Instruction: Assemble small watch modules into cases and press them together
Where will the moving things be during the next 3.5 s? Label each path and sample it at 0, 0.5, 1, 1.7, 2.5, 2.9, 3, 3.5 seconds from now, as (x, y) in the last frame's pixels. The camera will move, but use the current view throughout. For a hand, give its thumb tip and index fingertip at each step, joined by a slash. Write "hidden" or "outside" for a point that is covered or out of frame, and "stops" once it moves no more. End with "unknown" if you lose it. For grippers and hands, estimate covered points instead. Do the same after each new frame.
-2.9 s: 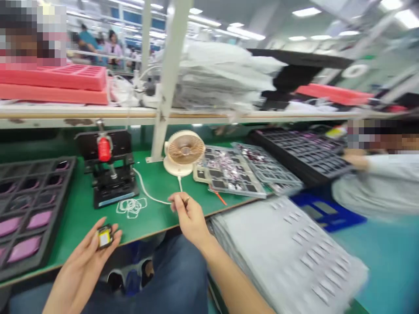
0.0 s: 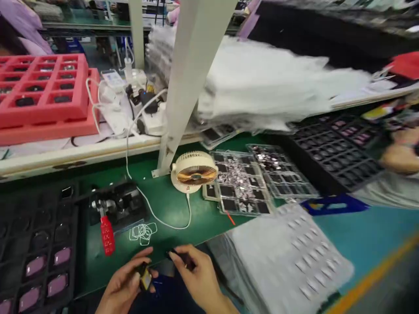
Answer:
black watch module: (144, 277) hidden hidden (140, 305) (140, 286) (144, 296) (144, 298) (153, 303)
black tweezers: (181, 256) (182, 295) outside outside outside (161, 306) (163, 311) (174, 291)
black watch back cover: (169, 255) (168, 291) outside (140, 303) (140, 284) (144, 295) (145, 297) (153, 302)
right hand: (173, 252)/(173, 253) outside/(161, 297) outside (152, 309)/outside (151, 292)/(144, 291) (148, 302)/(150, 306) (148, 302)/(149, 306) (159, 299)/(162, 300)

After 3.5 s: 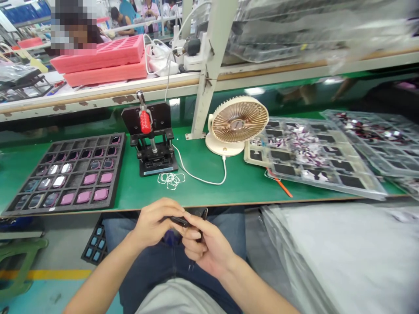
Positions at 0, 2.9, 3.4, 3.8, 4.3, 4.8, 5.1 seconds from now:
black tweezers: (204, 218) hidden hidden hidden (215, 232) (205, 219) (203, 220)

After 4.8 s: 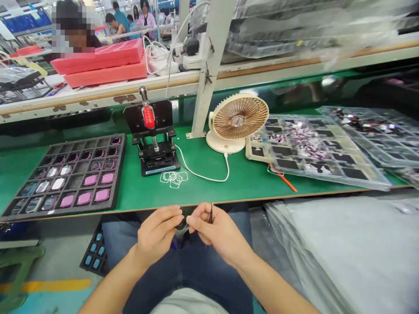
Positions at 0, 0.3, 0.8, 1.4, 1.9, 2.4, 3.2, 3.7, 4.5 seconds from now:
black watch module: (181, 222) (182, 221) (180, 219) (162, 204) (146, 178) (138, 181) hidden hidden hidden
black tweezers: (211, 215) (208, 216) (208, 215) (202, 203) hidden hidden (200, 192) hidden hidden
red press lever: (149, 116) (149, 116) (149, 116) (149, 116) (149, 124) (145, 105) (139, 74) (139, 74) (139, 67)
assembled black watch case: hidden hidden hidden hidden hidden hidden (186, 181) (73, 177) hidden
black watch back cover: (181, 222) (182, 220) (180, 218) (162, 203) (146, 177) (138, 180) hidden hidden hidden
left hand: (174, 221)/(185, 217) (177, 220)/(186, 215) (181, 221)/(185, 214) (166, 204)/(165, 193) (151, 179)/(149, 172) (141, 183)/(139, 177) (159, 166)/(167, 156) (166, 162)/(167, 154) (159, 166)/(163, 154)
right hand: (187, 217)/(194, 221) (186, 218)/(194, 220) (188, 213)/(192, 217) (184, 191)/(183, 201) (138, 131)/(134, 118) (162, 158)/(159, 157) (185, 188)/(184, 177) (72, 183)/(76, 177) (137, 55)/(148, 74)

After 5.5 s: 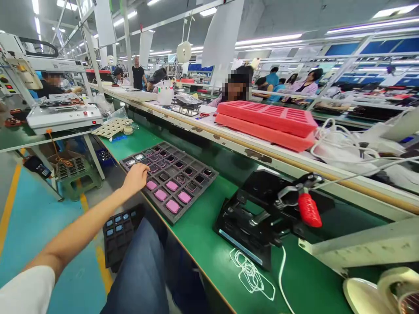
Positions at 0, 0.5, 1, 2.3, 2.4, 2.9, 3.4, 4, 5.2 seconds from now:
purple watch module: hidden hidden (181, 224) (220, 305) (220, 298) (207, 280) (212, 311) outside outside
left hand: (147, 171)/(151, 172) (163, 168)/(161, 163) (181, 210)/(190, 214) (229, 313)/(232, 297) (225, 294)/(231, 289) (214, 274)/(218, 270) (216, 308)/(217, 290) outside/(215, 303) outside/(210, 310)

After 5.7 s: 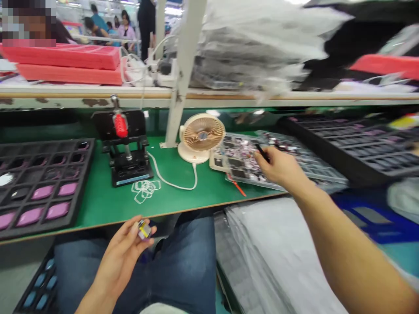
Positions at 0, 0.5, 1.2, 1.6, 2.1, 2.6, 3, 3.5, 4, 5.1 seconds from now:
black tweezers: (263, 154) (149, 230) (147, 233) (160, 248) (332, 260) (366, 271) (201, 254) (171, 252) (169, 263) (157, 248)
purple watch module: (144, 229) (134, 220) (134, 221) (146, 232) (154, 236) (162, 239) (168, 242) (147, 241) (148, 242) (143, 236)
purple watch back cover: hidden hidden hidden hidden hidden hidden (180, 233) (149, 238) (149, 240) (144, 235)
left hand: (137, 226)/(140, 218) (129, 217)/(128, 211) (134, 223)/(130, 213) (141, 239)/(139, 223) unknown
right hand: (249, 155)/(252, 159) (147, 226)/(136, 226) (144, 228)/(139, 228) (148, 242)/(145, 222) (311, 254)/(308, 256) (356, 269)/(365, 276) (190, 244)/(189, 241) (155, 249)/(152, 240) (157, 251)/(149, 246) (145, 240)/(152, 250)

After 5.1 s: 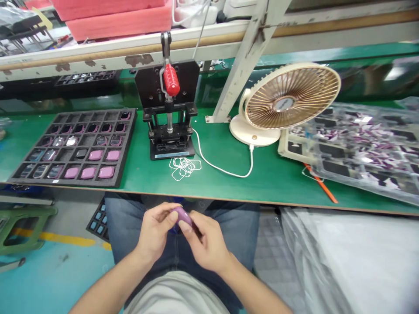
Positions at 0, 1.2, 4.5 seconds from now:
purple watch module: (181, 216) (158, 154) hidden
purple watch back cover: (183, 215) (159, 153) hidden
left hand: (179, 215)/(178, 204) (158, 155)/(162, 152) (64, 175)/(72, 171)
right hand: (184, 221)/(191, 233) (175, 85)/(172, 84) unknown

